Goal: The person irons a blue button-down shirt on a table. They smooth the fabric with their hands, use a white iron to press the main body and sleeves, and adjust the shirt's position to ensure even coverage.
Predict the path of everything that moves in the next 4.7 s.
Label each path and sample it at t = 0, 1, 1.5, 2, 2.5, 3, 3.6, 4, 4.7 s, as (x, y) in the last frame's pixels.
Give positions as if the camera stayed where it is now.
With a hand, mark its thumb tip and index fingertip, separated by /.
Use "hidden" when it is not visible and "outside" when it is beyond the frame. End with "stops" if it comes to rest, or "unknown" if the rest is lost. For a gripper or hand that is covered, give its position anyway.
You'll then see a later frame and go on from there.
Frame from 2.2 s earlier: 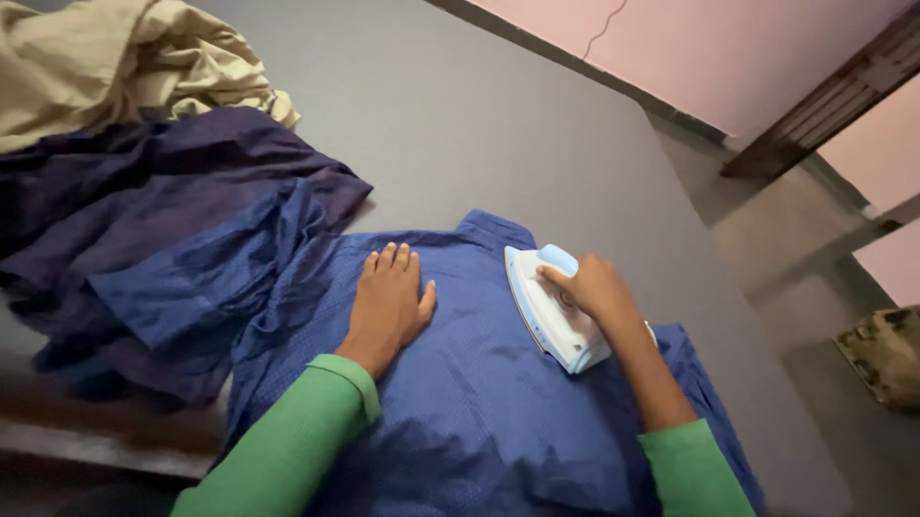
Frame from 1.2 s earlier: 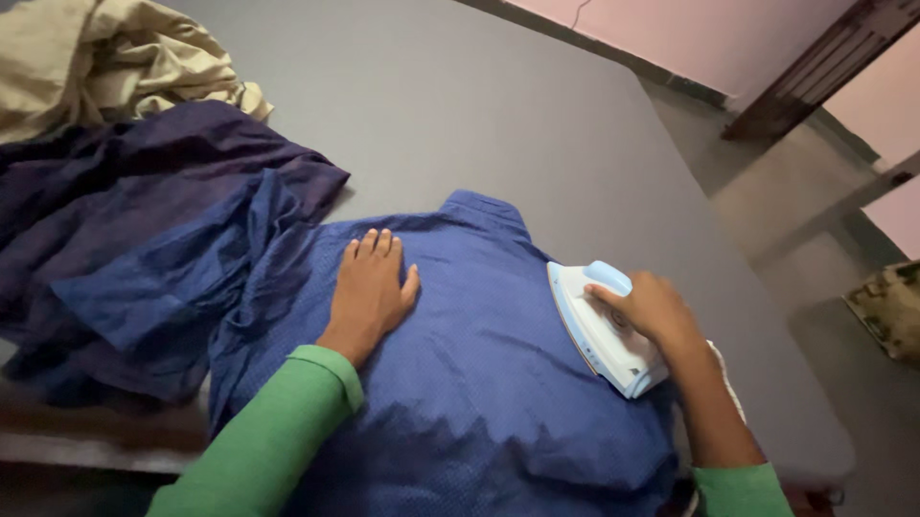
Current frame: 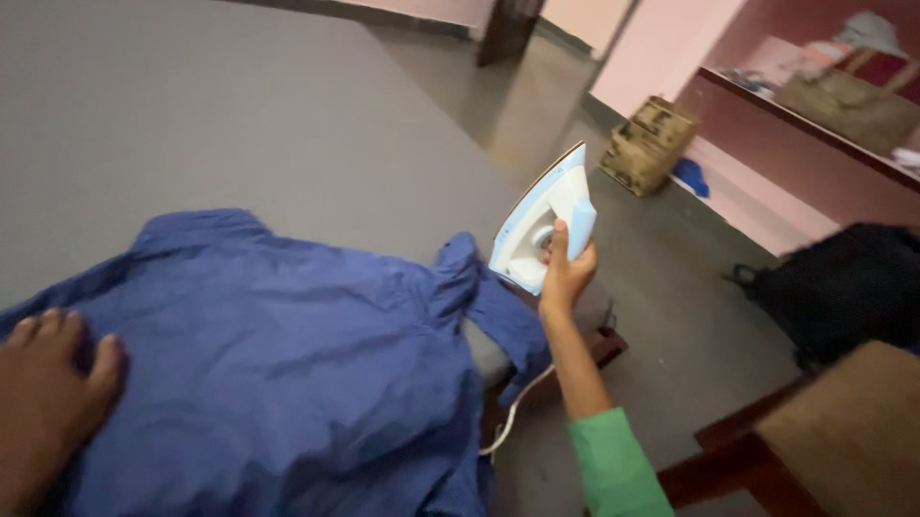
white and light blue iron: (543, 227) (583, 246) (575, 252) stops
blue button-down shirt: (252, 376) (252, 376) (283, 422) (219, 446) outside outside (192, 439) (288, 395) (258, 349)
left hand: (110, 339)/(70, 330) (128, 350)/(81, 321) (136, 360)/(106, 335) (243, 319)/(250, 345) outside outside outside (29, 390)/(48, 396) (37, 277)/(15, 286)
right hand: (558, 224)/(561, 233) (576, 262)/(619, 262) (461, 284)/(466, 273) (265, 426)/(254, 374) (242, 364)/(211, 318) (78, 481)/(44, 456) (339, 383)/(331, 343) (473, 251)/(483, 228) (318, 252)/(346, 256)

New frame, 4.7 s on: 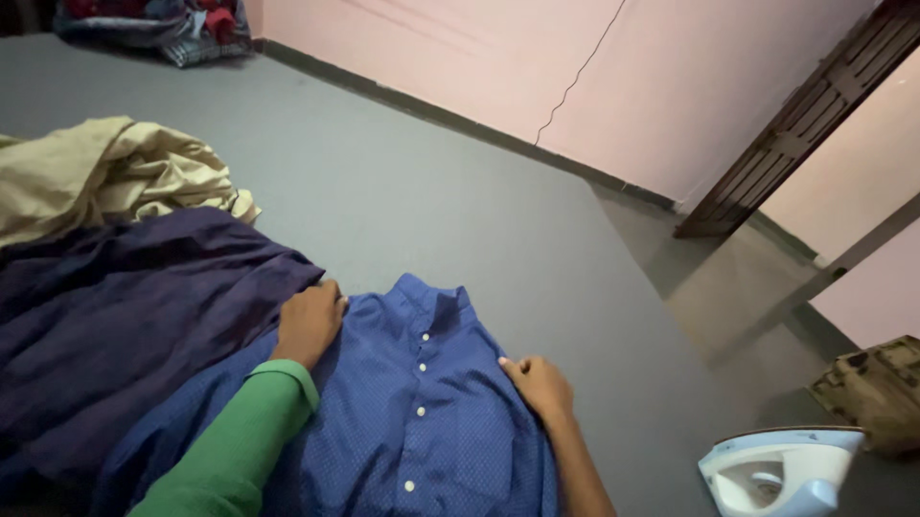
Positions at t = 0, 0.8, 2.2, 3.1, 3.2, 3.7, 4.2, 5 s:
blue button-down shirt: (410, 416) (420, 451) (425, 444) (435, 438) (434, 440) (434, 437) (431, 439) (428, 432)
left hand: (344, 297)/(330, 297) (386, 306)/(384, 307) (453, 320)/(443, 305) (451, 293)/(444, 287) (450, 293)/(445, 288) (453, 299)/(456, 290) (457, 323)/(455, 297) (435, 296)/(415, 304)
right hand: (503, 360)/(520, 374) (497, 355)/(495, 339) (465, 345)/(479, 323) (463, 340)/(469, 320) (470, 335)/(472, 325) (464, 346)/(468, 333) (465, 344)/(486, 322) (496, 323)/(505, 329)

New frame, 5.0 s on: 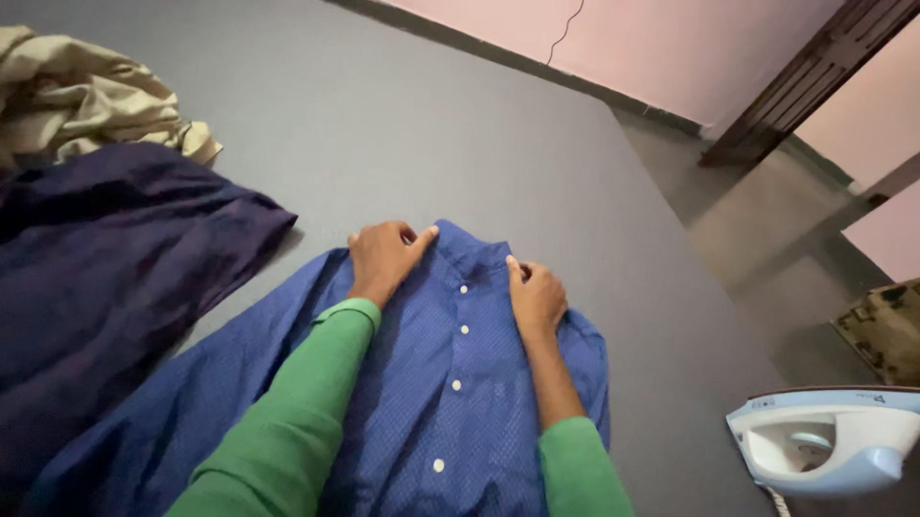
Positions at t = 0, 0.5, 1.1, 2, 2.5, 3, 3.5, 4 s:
white and light blue iron: (822, 444) (822, 444) (822, 444) (822, 444) (822, 444) (822, 444) (822, 444) (806, 400)
blue button-down shirt: (434, 385) (444, 375) (447, 373) (444, 373) (435, 379) (420, 404) stops
left hand: (433, 230)/(411, 240) (425, 229)/(414, 235) (443, 234)/(451, 236) (438, 229)/(442, 224) (440, 252)/(452, 247) (432, 271)/(427, 240) (452, 297)/(450, 264) (463, 318)/(441, 267)
right hand: (508, 257)/(519, 261) (521, 252)/(528, 260) (503, 255)/(487, 244) (509, 247)/(514, 247) (473, 262)/(477, 244) (457, 270)/(482, 246) (517, 345)/(525, 322) (787, 386)/(848, 404)

